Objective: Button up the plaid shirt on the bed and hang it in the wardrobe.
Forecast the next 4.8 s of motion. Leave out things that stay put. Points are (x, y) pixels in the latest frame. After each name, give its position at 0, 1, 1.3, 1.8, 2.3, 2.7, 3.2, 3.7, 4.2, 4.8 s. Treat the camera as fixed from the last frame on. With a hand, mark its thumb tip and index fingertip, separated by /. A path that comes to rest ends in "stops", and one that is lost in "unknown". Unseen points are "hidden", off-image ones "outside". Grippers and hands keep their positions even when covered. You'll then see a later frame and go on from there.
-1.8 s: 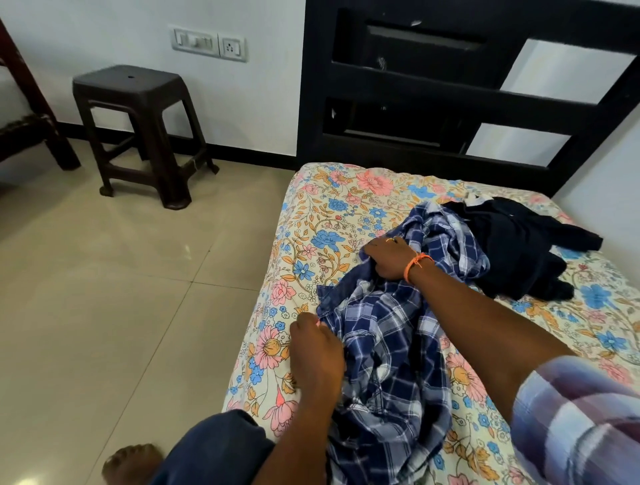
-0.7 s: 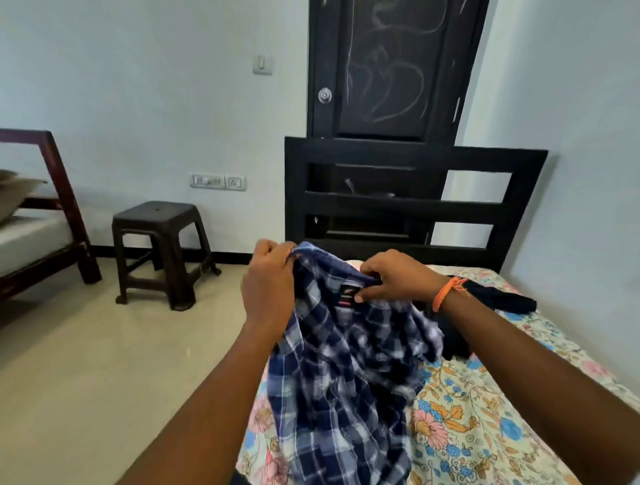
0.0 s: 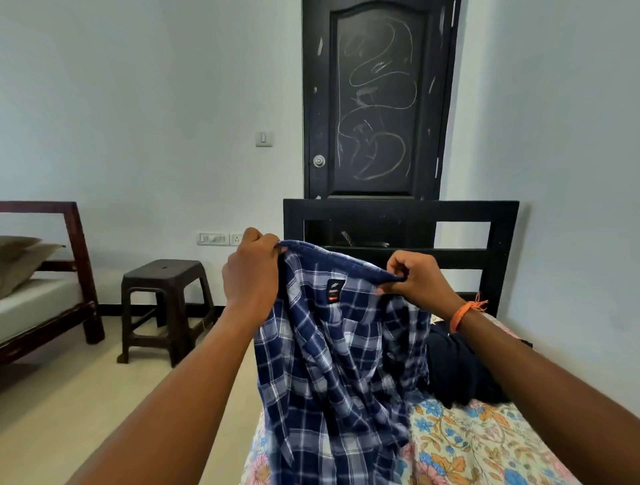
blue plaid shirt: (338, 370) (358, 268) (356, 286) (364, 439) (364, 436) (365, 433) (361, 437) (352, 415) (358, 432) (361, 440)
left hand: (272, 240)/(273, 240) (268, 105)/(283, 105) (317, 146)/(322, 142) (330, 373)/(329, 367) (312, 479)/(308, 480) outside (271, 468)/(264, 480) (237, 436)/(240, 439) (311, 479)/(304, 477) outside/(316, 484)
right hand: (379, 294)/(393, 280) (420, 61)/(426, 59) (412, 108)/(410, 110) (369, 321)/(374, 318) (396, 462)/(394, 460) (308, 467)/(314, 463) (293, 467)/(298, 475) (322, 419)/(313, 431) (319, 474)/(320, 470) (395, 482)/(392, 482)

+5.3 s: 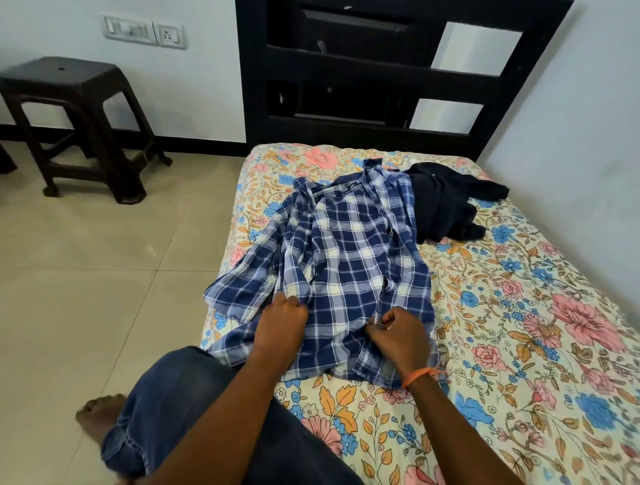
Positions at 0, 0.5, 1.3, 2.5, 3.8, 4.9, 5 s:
left hand: (292, 323)/(296, 308) (301, 303)/(298, 319) (338, 319)/(342, 331) (340, 321)/(344, 328) (340, 318)/(342, 327) (334, 333)/(335, 311) (337, 323)/(338, 304)
right hand: (366, 324)/(382, 329) (389, 312)/(386, 310) (346, 328)/(344, 330) (356, 329)/(347, 331) (353, 329)/(347, 339) (356, 299)/(353, 301) (345, 293)/(346, 294)

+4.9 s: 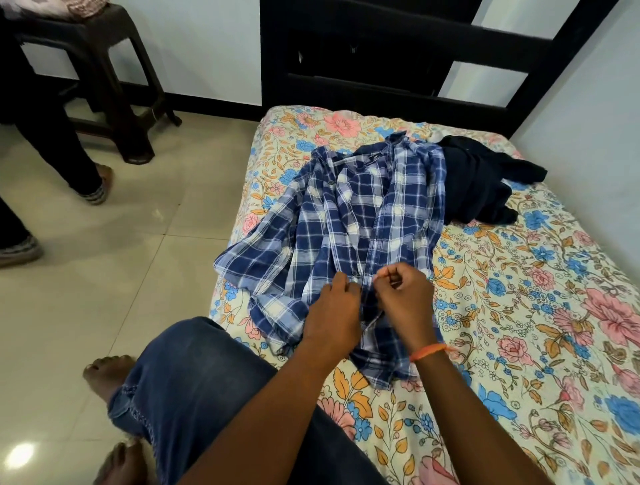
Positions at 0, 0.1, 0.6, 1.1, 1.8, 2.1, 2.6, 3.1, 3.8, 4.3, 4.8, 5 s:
left hand: (352, 313)/(354, 290) (355, 303)/(357, 283) (347, 270)/(351, 282) (354, 279)/(357, 289) (352, 281)/(359, 281) (362, 276)/(364, 284) (354, 279)/(358, 283) (357, 278)/(356, 277) (343, 270)/(353, 247) (347, 247)/(341, 249) (342, 252)/(348, 241) (342, 246)/(343, 254)
right hand: (378, 279)/(376, 281) (366, 272)/(367, 273) (380, 281)/(375, 284) (366, 285)/(366, 282) (363, 288)/(363, 286) (362, 287)/(361, 286) (357, 287)/(356, 285) (362, 282)/(362, 291) (378, 251)/(373, 250) (359, 253)/(367, 259) (380, 252)/(376, 263) (383, 253)/(377, 259)

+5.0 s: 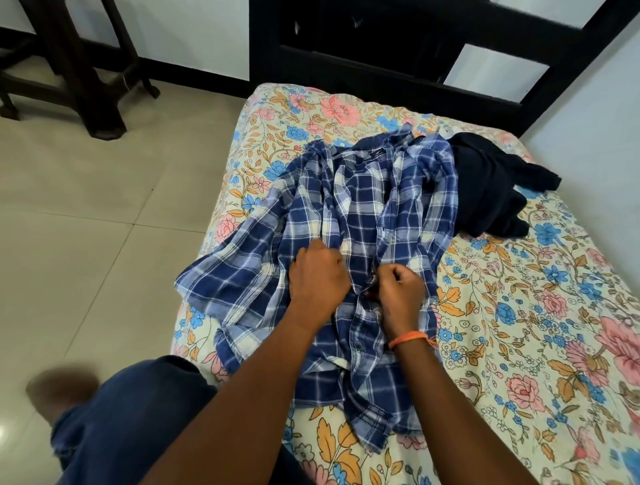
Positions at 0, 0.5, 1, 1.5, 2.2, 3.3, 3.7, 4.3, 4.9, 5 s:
left hand: (334, 262)/(335, 270) (322, 271)/(324, 266) (343, 280)/(343, 300) (342, 277)/(342, 296) (350, 277)/(350, 290) (347, 281)/(351, 241) (333, 257)/(329, 249) (323, 234)/(321, 238) (328, 249)/(336, 245) (341, 248)/(350, 262)
right hand: (381, 271)/(374, 278) (374, 273)/(371, 277) (362, 281)/(360, 284) (363, 288)/(355, 284) (353, 284)/(355, 286) (376, 245)/(369, 236) (346, 248)/(359, 248) (370, 246)/(365, 253) (377, 242)/(373, 251) (370, 253)/(368, 258)

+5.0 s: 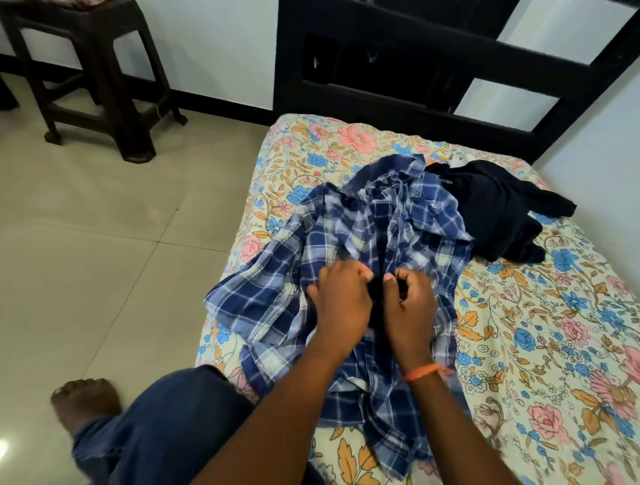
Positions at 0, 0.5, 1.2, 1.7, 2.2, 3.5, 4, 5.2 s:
left hand: (362, 270)/(371, 283) (367, 304)/(373, 318) (364, 302)/(373, 312) (376, 303)/(376, 311) (363, 300)/(363, 309) (359, 272)/(370, 270) (364, 278)/(369, 291) (361, 299)/(366, 309)
right hand: (390, 275)/(388, 280) (383, 310)/(383, 307) (382, 317)/(382, 306) (377, 309)/(374, 314) (374, 314)/(369, 313) (376, 278)/(388, 279) (401, 274)/(394, 288) (370, 309)/(371, 306)

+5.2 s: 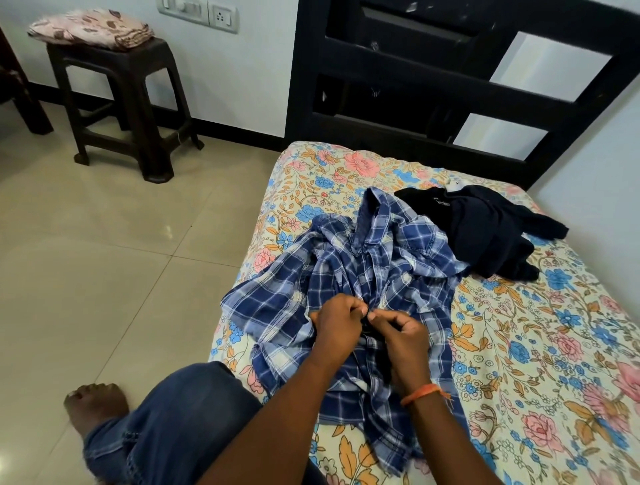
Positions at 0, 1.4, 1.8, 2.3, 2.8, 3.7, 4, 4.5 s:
blue plaid shirt: (370, 300) (370, 298) (373, 298) (372, 298) (374, 307) (354, 279) stops
left hand: (363, 307)/(368, 316) (365, 301)/(366, 316) (363, 311)/(371, 305) (383, 308)/(371, 296) (376, 310)/(368, 296) (149, 220)/(154, 224) (156, 150)/(154, 146) outside
right hand: (371, 316)/(372, 314) (378, 307)/(375, 309) (391, 305)/(388, 300) (403, 280)/(399, 283) (424, 311)/(426, 302) (180, 207)/(188, 197) (225, 170)/(237, 165) unknown

